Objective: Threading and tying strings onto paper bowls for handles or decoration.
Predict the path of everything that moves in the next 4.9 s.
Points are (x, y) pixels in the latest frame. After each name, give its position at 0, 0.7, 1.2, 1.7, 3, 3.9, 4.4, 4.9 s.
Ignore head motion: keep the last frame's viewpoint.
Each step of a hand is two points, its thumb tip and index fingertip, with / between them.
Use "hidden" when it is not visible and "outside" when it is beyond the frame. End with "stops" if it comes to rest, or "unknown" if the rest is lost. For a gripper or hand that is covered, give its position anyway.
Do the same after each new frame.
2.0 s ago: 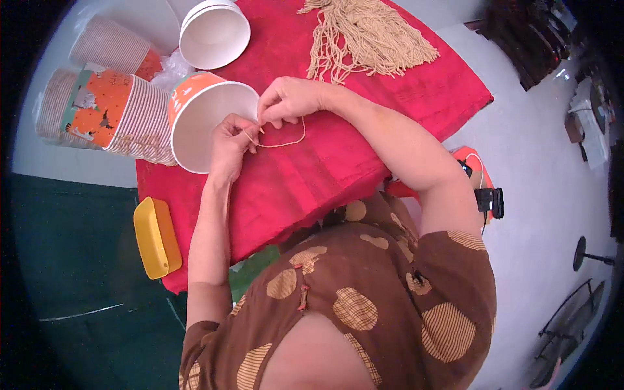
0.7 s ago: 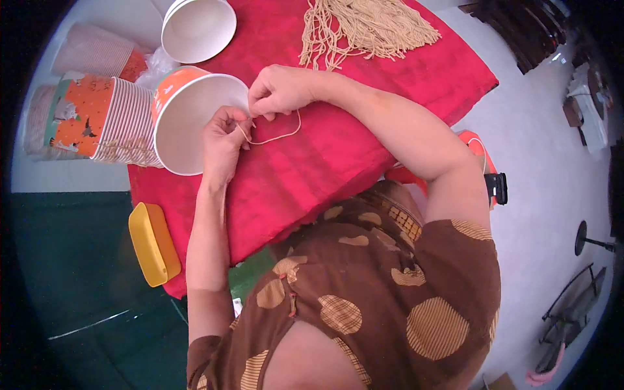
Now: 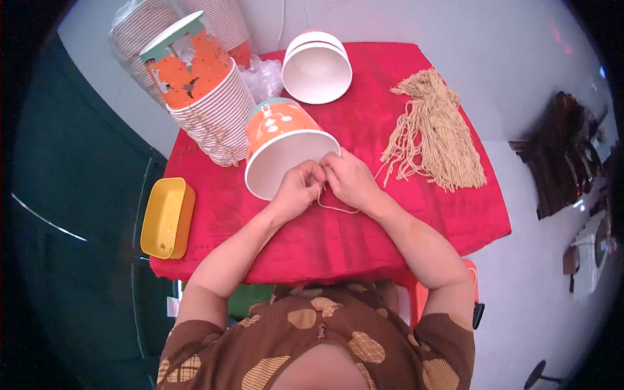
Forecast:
left hand: (320, 185)/(321, 181) (321, 179)/(322, 173) (322, 174)/(320, 170) (320, 173)/(318, 168) (321, 178)/(316, 173) (313, 173)/(309, 176) (326, 173)/(321, 174) (328, 177)/(325, 174)
right hand: (327, 167)/(326, 165) (332, 179)/(328, 171) (328, 177)/(328, 170) (330, 175)/(329, 170) (330, 175)/(330, 171) (331, 182)/(333, 179) (336, 181)/(337, 178) (334, 174)/(335, 174)

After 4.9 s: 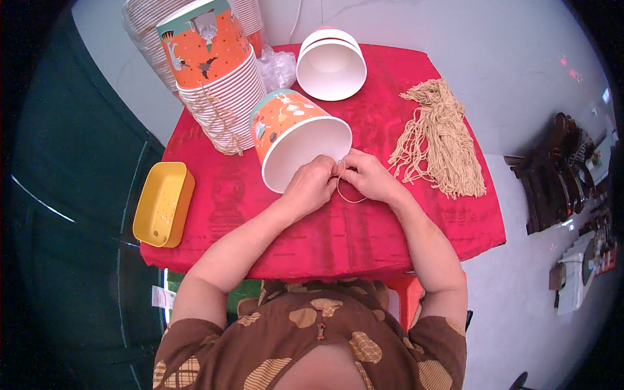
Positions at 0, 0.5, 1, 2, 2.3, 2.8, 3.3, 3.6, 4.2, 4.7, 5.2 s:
single tan string: (346, 199) (349, 199) (354, 193) (354, 199) (330, 164) (331, 163) (329, 167) (330, 165) (330, 166) (330, 167) (353, 197)
left hand: (334, 175)/(331, 172) (335, 169)/(333, 168) (329, 160)/(329, 165) (328, 159)/(329, 164) (325, 159)/(327, 162) (319, 162)/(329, 157) (322, 162)/(322, 160) (327, 166)/(322, 165) (325, 164)/(321, 167) stops
right hand: (341, 173)/(341, 172) (345, 164)/(344, 170) (357, 163)/(357, 157) (343, 164)/(340, 157) (336, 166)/(339, 160) (335, 165)/(336, 163) (336, 164)/(336, 163) (335, 163)/(337, 159) (335, 167)/(335, 164) stops

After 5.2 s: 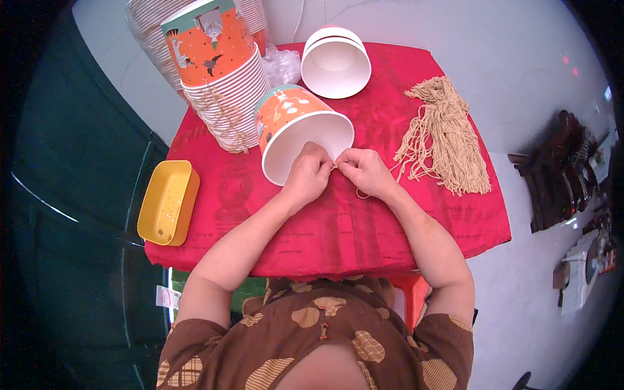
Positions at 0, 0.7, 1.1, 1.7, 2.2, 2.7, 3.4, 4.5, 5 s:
orange printed paper bucket: (301, 133) (301, 133) (300, 133) (300, 134) (301, 133) (302, 135) (362, 135) (297, 97) (297, 97)
single tan string: (359, 195) (360, 196) (360, 196) (357, 193) (357, 192) (360, 194) hidden (323, 164) (328, 176)
left hand: (328, 163)/(326, 164) (334, 168)/(329, 167) (327, 168)/(323, 168) (321, 170)/(319, 167) (320, 167)/(318, 160) (331, 174)/(327, 170) (345, 187)/(321, 193) (300, 136)/(312, 136) (305, 140)/(322, 150)
right hand: (341, 164)/(339, 162) (342, 164)/(339, 163) (344, 166)/(343, 166) (350, 168)/(352, 166) (355, 166)/(354, 168) (343, 151)/(348, 154) (400, 125)/(399, 113) (342, 169)/(344, 165) (360, 149)/(355, 145)

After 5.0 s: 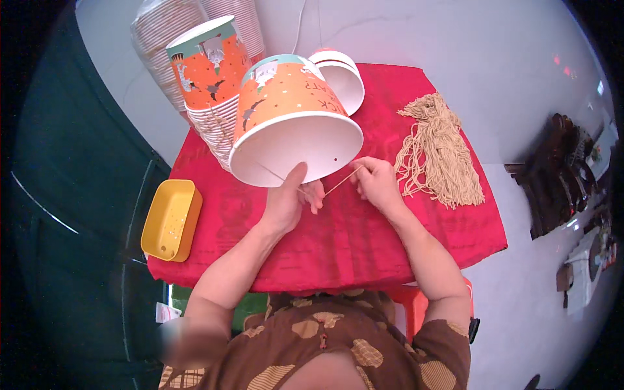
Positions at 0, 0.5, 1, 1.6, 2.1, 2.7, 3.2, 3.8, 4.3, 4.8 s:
orange printed paper bucket: (293, 121) (306, 127) (285, 132) (289, 133) (295, 132) (281, 128) (297, 131) (305, 135) stops
single tan string: (325, 195) (330, 200) (325, 204) (321, 199) (322, 199) (315, 194) (316, 202) stops
left hand: (302, 162)/(317, 170) (310, 169)/(323, 175) (303, 166)/(320, 176) (308, 170)/(327, 165) (312, 171)/(329, 169) (300, 164)/(318, 161) (295, 167)/(319, 193) (301, 170)/(324, 195) (303, 171)/(326, 193) (302, 173)/(326, 185)
right hand: (354, 168)/(350, 165) (378, 148)/(373, 138) (362, 154)/(370, 129) (347, 168)/(351, 141) (342, 171)/(345, 146) (340, 175)/(340, 177) (343, 187)/(346, 188) (339, 189)/(346, 191) stops

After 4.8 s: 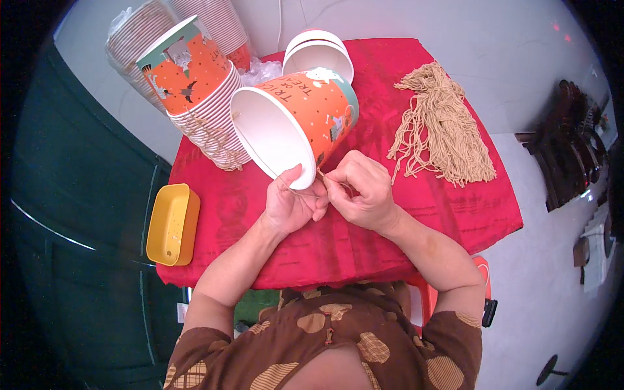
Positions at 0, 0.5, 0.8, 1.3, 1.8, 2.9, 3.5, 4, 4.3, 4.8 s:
orange printed paper bucket: (293, 123) (284, 125) (285, 123) (309, 120) (285, 148) (286, 150) (287, 152) (294, 147) stops
single tan string: (307, 195) (303, 191) (304, 185) (318, 193) (317, 195) (320, 195) (323, 187) (326, 183) (332, 190) (336, 193)
left hand: (293, 162)/(319, 173) (297, 161)/(325, 166) (294, 159)/(313, 160) (328, 176)/(339, 199) (315, 174)/(314, 165) (318, 171)/(319, 177) (326, 175)/(329, 176) (333, 181)/(331, 179) stops
right hand: (329, 178)/(336, 179) (335, 170)/(337, 169) (336, 161)/(344, 166) (347, 150)/(352, 166) (331, 167)/(336, 177) (332, 166)/(329, 175) (339, 180)/(342, 185) (333, 180)/(337, 184) (338, 169)/(342, 172) (352, 184)/(362, 182)

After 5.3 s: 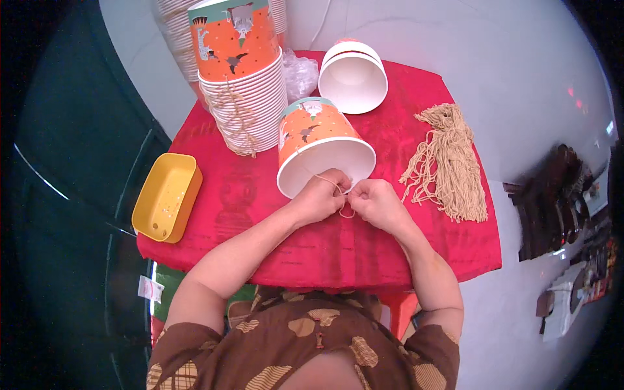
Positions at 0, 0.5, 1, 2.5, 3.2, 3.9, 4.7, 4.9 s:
single tan string: (342, 195) (343, 196) (345, 197) (338, 199) (332, 199) (332, 201) (325, 206) (330, 204)
left hand: (343, 195)/(345, 188) (344, 191)/(344, 190) (343, 191)/(343, 190) (337, 194)/(337, 189) (336, 186)/(339, 178) (336, 184)/(333, 177) stops
right hand: (352, 201)/(352, 204) (360, 184)/(355, 171) (355, 185)/(354, 185) (348, 186)/(347, 181) (349, 186)/(346, 177) (350, 179)/(343, 172) (348, 186)/(347, 187) (347, 187)/(348, 188)

